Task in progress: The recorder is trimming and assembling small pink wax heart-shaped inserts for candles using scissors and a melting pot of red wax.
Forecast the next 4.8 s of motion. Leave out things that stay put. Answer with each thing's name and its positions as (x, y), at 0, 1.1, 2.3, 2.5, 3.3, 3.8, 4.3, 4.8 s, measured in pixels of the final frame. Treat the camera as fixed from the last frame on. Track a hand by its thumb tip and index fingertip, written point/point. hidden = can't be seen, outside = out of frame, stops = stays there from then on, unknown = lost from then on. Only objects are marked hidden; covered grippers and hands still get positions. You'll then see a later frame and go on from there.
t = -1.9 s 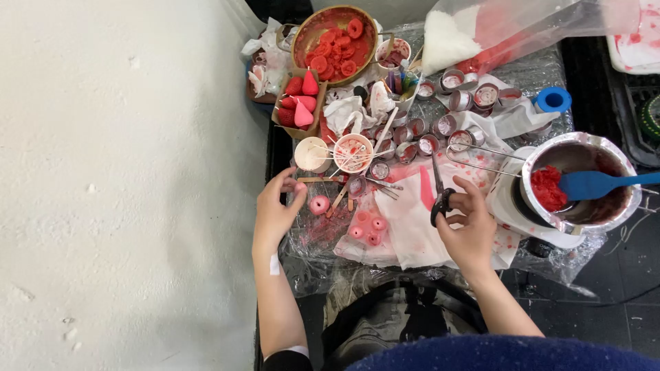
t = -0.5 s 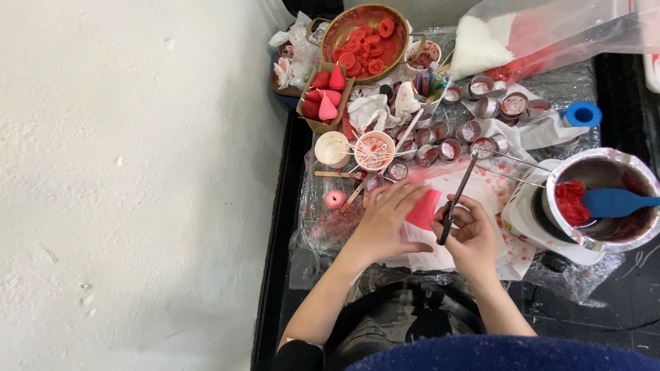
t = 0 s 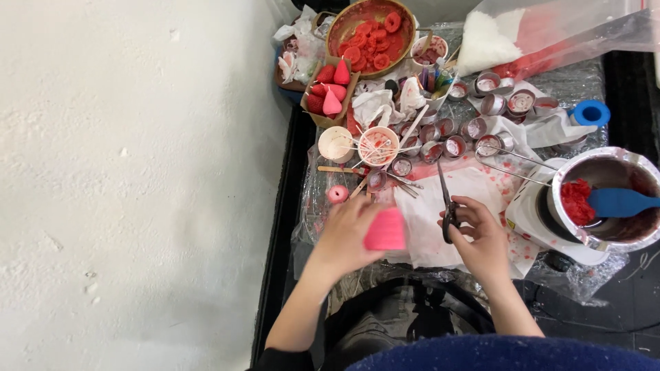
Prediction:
black-handled scissors: (448, 206) (466, 235) (493, 256) (494, 242) (475, 232) (473, 244) (467, 243) (466, 241)
pink silicone alphabet mold: (386, 230) (322, 227) stops
steel melting pot: (610, 199) (610, 199) (468, 210) (464, 208) (454, 205) stops
small pink wax heart: hidden hidden hidden hidden (381, 213) (430, 205) (438, 202) (439, 204)
left hand: (382, 254)/(387, 206) (487, 187)/(510, 140) (389, 201)/(397, 178) (384, 202)/(392, 176) (383, 225)/(382, 205) (430, 217)/(433, 196) (429, 201)/(442, 197) (433, 207)/(442, 200)
right hand: (448, 227)/(454, 199) (470, 252)/(476, 224) (504, 283)/(509, 250) (509, 271)/(513, 237) (485, 259)/(493, 230) (476, 272)/(489, 242) (465, 267)/(481, 243) (467, 267)/(478, 242)

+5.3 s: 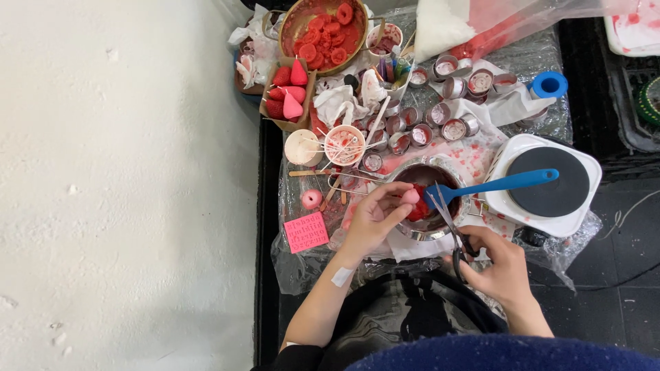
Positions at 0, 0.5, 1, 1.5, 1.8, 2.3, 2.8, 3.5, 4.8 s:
black-handled scissors: (453, 227) (441, 231) (441, 232) stops
right hand: (450, 255)/(463, 230) (442, 260)/(450, 234) (442, 260)/(449, 233) (447, 259)/(458, 234) (446, 261)/(453, 235) stops

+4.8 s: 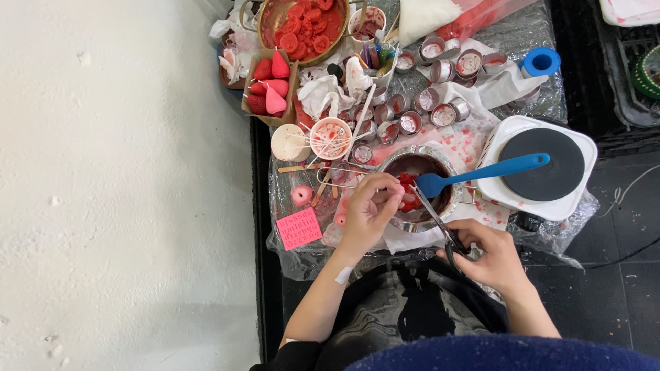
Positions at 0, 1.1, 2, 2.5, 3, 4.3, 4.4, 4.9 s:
right hand: (446, 253)/(450, 227) (446, 255)/(448, 228) (446, 245)/(450, 222) (445, 249)/(448, 224) (449, 247)/(450, 223) (453, 243)/(453, 221) (456, 244)/(453, 221) (450, 245)/(452, 222)

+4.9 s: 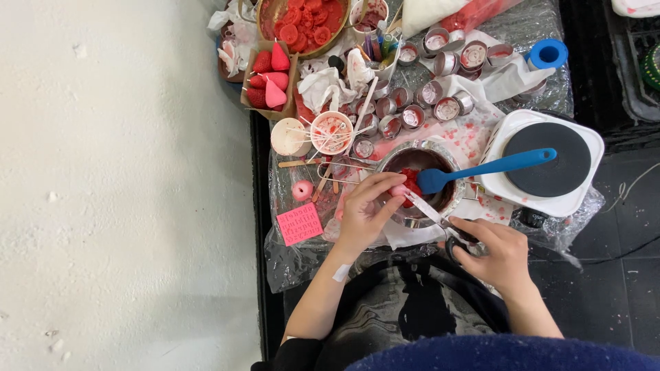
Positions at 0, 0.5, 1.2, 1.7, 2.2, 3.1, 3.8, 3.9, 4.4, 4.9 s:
black-handled scissors: (443, 224) (445, 220) (430, 188) (400, 174) stops
small pink wax heart: (399, 191) (397, 191) (325, 209) (312, 211) (300, 213) (300, 208) (396, 190) stops
left hand: (403, 200)/(402, 178) (402, 199)/(403, 177) (327, 213)/(323, 195) (292, 225)/(291, 222) (307, 214)/(300, 204) (305, 211)/(298, 200) (397, 200)/(400, 178) (398, 199)/(401, 178) stops
right hand: (452, 242)/(455, 219) (458, 240)/(455, 218) (447, 213)/(452, 187) (417, 193)/(412, 168) (325, 200)/(326, 197) (323, 221)/(321, 215) (418, 200)/(415, 189) (417, 199)/(415, 189) stops

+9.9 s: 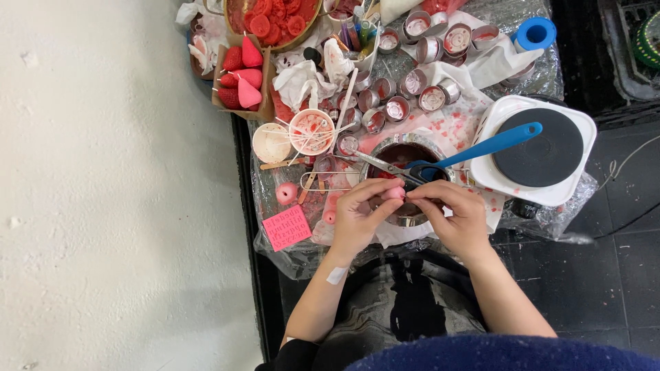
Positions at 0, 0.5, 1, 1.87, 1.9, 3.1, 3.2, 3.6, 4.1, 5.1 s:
left hand: (398, 203)/(398, 182) (398, 202)/(399, 181) (400, 202)/(399, 181) (402, 203)/(399, 182) (402, 203)/(399, 182) (399, 201)/(398, 179) (400, 201)/(398, 180) (395, 202)/(393, 179) (388, 200)/(395, 184) (396, 206)/(385, 187)
right hand: (416, 199)/(414, 193) (418, 200)/(414, 194) (416, 198)/(414, 192) (417, 196)/(415, 191) (417, 196)/(416, 190) (415, 197)/(414, 190) (416, 197)/(413, 191) (436, 189)/(436, 183) (398, 208)/(402, 188) (403, 203)/(403, 187)

